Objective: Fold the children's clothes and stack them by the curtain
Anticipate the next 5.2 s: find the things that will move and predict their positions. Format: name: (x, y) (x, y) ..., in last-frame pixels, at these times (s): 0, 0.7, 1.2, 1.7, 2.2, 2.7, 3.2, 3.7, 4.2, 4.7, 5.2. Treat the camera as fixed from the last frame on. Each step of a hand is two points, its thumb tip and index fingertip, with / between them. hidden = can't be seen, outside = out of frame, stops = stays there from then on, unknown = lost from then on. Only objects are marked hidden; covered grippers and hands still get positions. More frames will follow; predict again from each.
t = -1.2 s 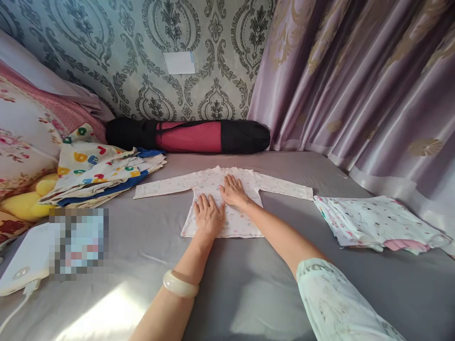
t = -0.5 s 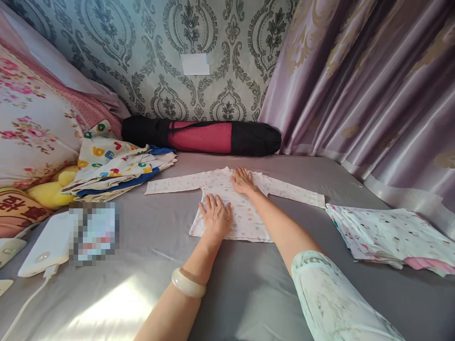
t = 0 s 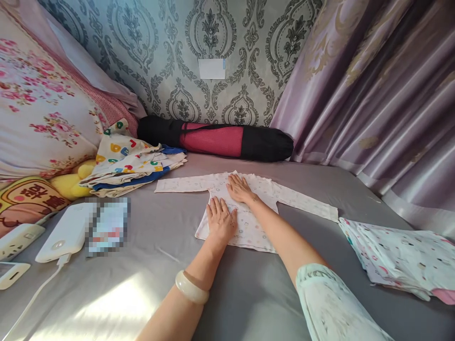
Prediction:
pale pink patterned long-sleeve child's shirt: (241, 210) (241, 210) (241, 210) (241, 210) (242, 210) (244, 211) (255, 212) (258, 212) (255, 212) (246, 212) (246, 211)
left hand: (234, 209)/(221, 199) (235, 210)/(221, 199) (242, 215)/(235, 204) (242, 215)/(235, 204) (244, 214)/(237, 209) (264, 194)/(266, 189) (273, 195)/(271, 183) (279, 203)/(273, 182) (249, 179)/(247, 180) (239, 180)/(232, 177) (240, 181)/(242, 177)
right hand: (227, 184)/(229, 176) (239, 179)/(238, 170) (303, 194)/(296, 190) (324, 205)/(318, 201) (323, 205)/(321, 202) (316, 196)/(313, 191) (325, 180)/(330, 177) (312, 171)/(315, 169) (284, 173)/(286, 170) (273, 174)/(263, 175) (298, 174)/(288, 176)

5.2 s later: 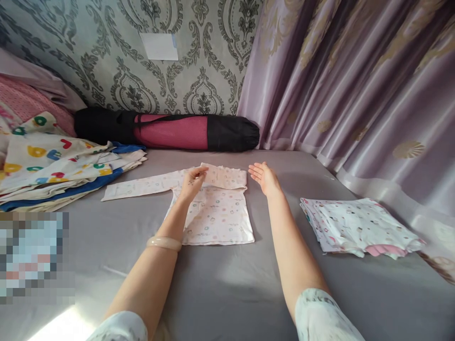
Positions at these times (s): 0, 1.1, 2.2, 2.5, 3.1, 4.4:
left hand: (205, 174)/(208, 170) (188, 182)/(192, 175) (199, 183)/(197, 179) (196, 183)/(195, 176) (179, 180)/(183, 171) (121, 189)/(102, 193)
right hand: (263, 161)/(254, 164) (236, 184)/(235, 175) (225, 178)/(233, 171) (217, 176)/(222, 168) (212, 177)/(215, 168) (180, 177)/(184, 174)

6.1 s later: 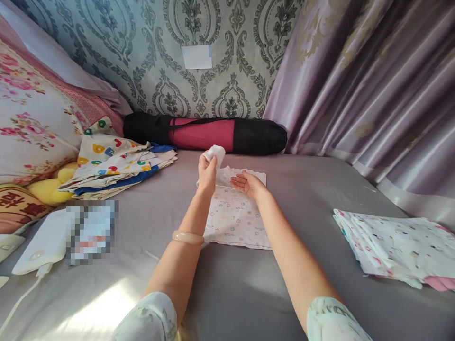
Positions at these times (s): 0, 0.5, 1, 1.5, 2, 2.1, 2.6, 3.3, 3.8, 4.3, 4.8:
left hand: (217, 155)/(213, 148) (205, 166)/(203, 159) (211, 181)/(214, 171) (219, 176)/(222, 167) (229, 182)/(228, 175) (229, 181)/(228, 175) (229, 180)/(226, 173) (223, 178)/(219, 171) (222, 179)/(217, 173) (222, 197)/(219, 184) (225, 203)/(223, 188)
right hand: (242, 170)/(235, 172) (243, 175)/(243, 173) (252, 178)/(251, 170) (249, 179)/(248, 167) (233, 185)/(230, 177) (233, 185)/(230, 177) (239, 183)/(239, 174) (249, 180)/(254, 173) (251, 179)/(257, 174) (245, 197)/(245, 186) (242, 204)/(241, 191)

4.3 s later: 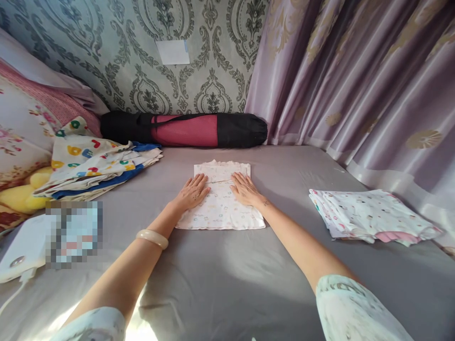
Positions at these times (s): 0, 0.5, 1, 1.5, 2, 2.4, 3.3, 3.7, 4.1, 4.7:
left hand: (209, 188)/(206, 177) (212, 193)/(210, 180) (216, 205)/(217, 192) (216, 217)/(218, 199) (214, 219)/(216, 201) (197, 219)/(200, 201) (216, 228)/(216, 228) (213, 225)/(214, 220) (183, 220)/(194, 214) (179, 232)/(192, 227)
right hand: (231, 186)/(232, 176) (228, 192)/(227, 180) (223, 204)/(220, 192) (224, 216)/(218, 201) (226, 216)/(222, 201) (246, 214)/(240, 199) (222, 230)/(221, 226) (242, 217)/(233, 218) (267, 216)/(250, 216) (275, 226)/(260, 230)

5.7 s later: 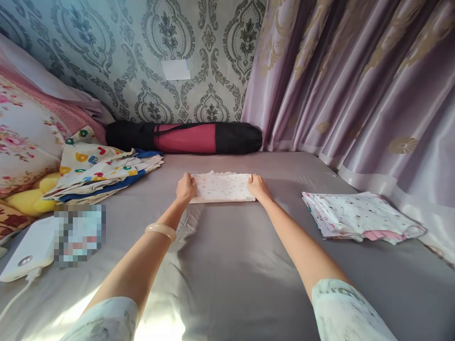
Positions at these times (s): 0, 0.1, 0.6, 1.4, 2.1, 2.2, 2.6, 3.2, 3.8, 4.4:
left hand: (192, 179)/(193, 178) (193, 177)/(193, 176) (195, 175)/(195, 176) (203, 176)/(199, 174) (215, 183)/(215, 177) (215, 183)/(213, 177) (211, 183)/(205, 176) (204, 182)/(196, 177) (208, 182)/(202, 177) (211, 180)/(205, 174)
right hand: (250, 179)/(250, 181) (250, 178)/(249, 179) (249, 175)/(250, 176) (244, 174)/(247, 173) (218, 185)/(216, 177) (219, 185)/(217, 177) (227, 182)/(230, 174) (237, 181)/(242, 174) (234, 181)/(238, 174) (230, 180)/(232, 172)

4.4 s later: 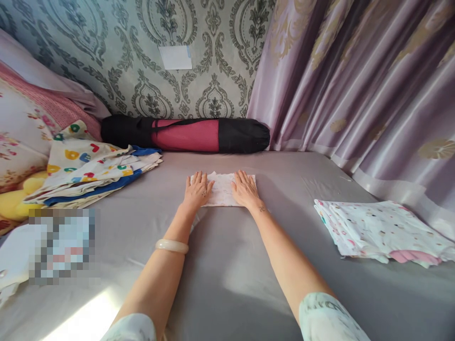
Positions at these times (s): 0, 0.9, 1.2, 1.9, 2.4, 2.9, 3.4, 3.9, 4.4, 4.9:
left hand: (212, 183)/(207, 175) (221, 188)/(221, 179) (222, 190)/(223, 182) (205, 175)/(208, 173) (188, 172)/(188, 172) (183, 173)/(184, 172) (181, 173)/(181, 172) (177, 173)/(178, 172) (184, 171)/(186, 169) (212, 186)/(214, 178)
right hand: (233, 183)/(236, 174) (226, 187)/(226, 177) (226, 188)/(226, 179) (213, 187)/(217, 177) (207, 184)/(211, 174) (204, 185)/(209, 176) unknown

